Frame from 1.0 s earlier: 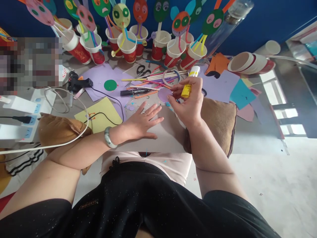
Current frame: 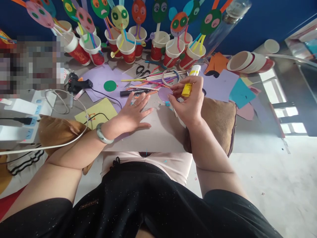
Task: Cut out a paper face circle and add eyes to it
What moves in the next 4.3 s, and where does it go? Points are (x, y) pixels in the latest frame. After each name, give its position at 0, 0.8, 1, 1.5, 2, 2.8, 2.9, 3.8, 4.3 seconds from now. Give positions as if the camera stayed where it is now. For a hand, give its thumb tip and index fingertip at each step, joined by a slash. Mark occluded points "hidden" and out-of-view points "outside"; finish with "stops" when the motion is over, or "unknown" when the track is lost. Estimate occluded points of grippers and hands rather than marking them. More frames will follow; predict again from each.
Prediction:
left hand: (148, 124)/(152, 108) (138, 138)/(147, 122) (137, 135)/(143, 121) (138, 135)/(142, 123) (143, 118)/(144, 115) (146, 111)/(143, 106) (146, 109)/(143, 104) (148, 109)/(142, 101) (146, 104)/(143, 99)

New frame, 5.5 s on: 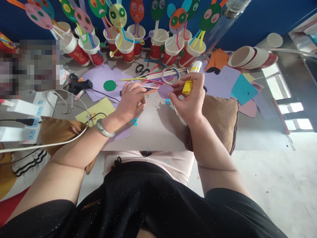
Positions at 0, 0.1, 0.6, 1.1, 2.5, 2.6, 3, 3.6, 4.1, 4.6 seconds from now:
left hand: (147, 101)/(143, 105) (146, 100)/(145, 103) (142, 97)/(143, 103) (139, 109)/(144, 109) (147, 112)/(156, 108) (154, 121)/(162, 116) (159, 129)/(162, 112) (155, 128)/(159, 111) (158, 130)/(159, 113) (158, 129)/(158, 114)

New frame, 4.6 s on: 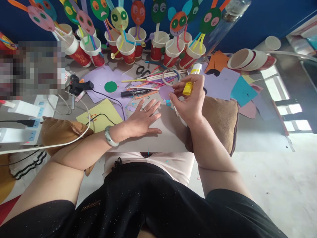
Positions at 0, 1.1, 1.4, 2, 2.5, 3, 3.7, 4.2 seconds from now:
yellow glue stick: (192, 79) (164, 99) (162, 102) (159, 101) (159, 101) (169, 94) (175, 92) (176, 91)
purple paper circle: (167, 93) (154, 114) (153, 115) (153, 117) (152, 118) (155, 115) (152, 101) (150, 97)
left hand: (159, 130)/(159, 115) (153, 140)/(151, 138) (153, 143)/(154, 126) (151, 140)/(150, 129) (152, 141)/(150, 130) (153, 121)/(147, 115) (148, 102)/(145, 106) (145, 98)/(145, 102)
right hand: (168, 93)/(177, 77) (156, 113)/(153, 102) (157, 114)/(153, 105) (155, 113)/(151, 106) (155, 113)/(151, 104) (152, 105)/(157, 89) (160, 98)/(165, 86) (158, 98)/(168, 90)

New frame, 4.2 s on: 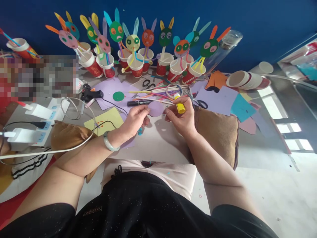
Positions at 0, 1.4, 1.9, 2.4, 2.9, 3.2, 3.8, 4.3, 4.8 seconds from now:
yellow glue stick: (180, 104) (167, 114) (165, 114) (165, 115) (168, 114) (176, 109) (163, 121) (172, 113) (163, 118)
purple paper circle: (156, 108) (155, 126) stops
left hand: (150, 109)/(150, 113) (159, 140)/(155, 143) (149, 143)/(156, 138) (147, 143)/(156, 136) (148, 144)/(155, 137) (151, 144)/(155, 137) (153, 143)/(155, 134) (153, 145)/(156, 133) (156, 147)/(155, 133)
right hand: (163, 110)/(172, 103) (162, 122)/(161, 113) (161, 124)/(159, 115) (159, 124)/(158, 116) (161, 120)/(160, 112) (167, 109)/(164, 104) (163, 126)/(156, 122) (164, 115)/(160, 108) (157, 121)/(158, 119)

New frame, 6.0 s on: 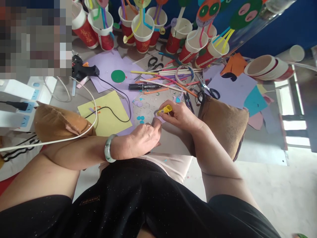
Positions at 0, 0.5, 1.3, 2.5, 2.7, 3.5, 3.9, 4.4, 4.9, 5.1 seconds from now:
yellow glue stick: (164, 110) (167, 108) (165, 111) (166, 112) (172, 105) (176, 108) (172, 114) (175, 111) (181, 104) (177, 107)
right hand: (159, 114)/(161, 112) (160, 112)/(163, 109) (160, 115)/(161, 112) (160, 116)/(162, 113) (164, 110)/(166, 106) (169, 111)/(173, 108) (168, 117)/(171, 115) (169, 115)/(172, 112) (171, 107)/(175, 104) (168, 111)/(171, 107)

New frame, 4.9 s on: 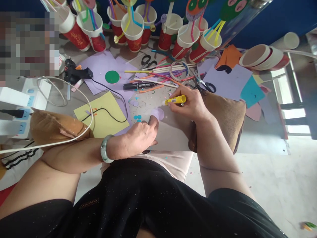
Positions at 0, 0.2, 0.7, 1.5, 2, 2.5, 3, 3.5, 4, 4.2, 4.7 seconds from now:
yellow glue stick: (175, 100) (172, 104) (161, 109) (164, 108) (173, 104) (168, 106) (169, 110) (173, 106) (173, 106) (168, 108) (161, 109)
right hand: (166, 104)/(170, 101) (163, 108)/(167, 104) (156, 113)/(158, 110) (157, 110)/(160, 107) (165, 107)/(168, 104) (162, 110)/(165, 108) (163, 113)/(167, 111) (167, 109)/(169, 107) (165, 111)/(170, 108) (163, 112)/(166, 110) (156, 112)/(158, 109)

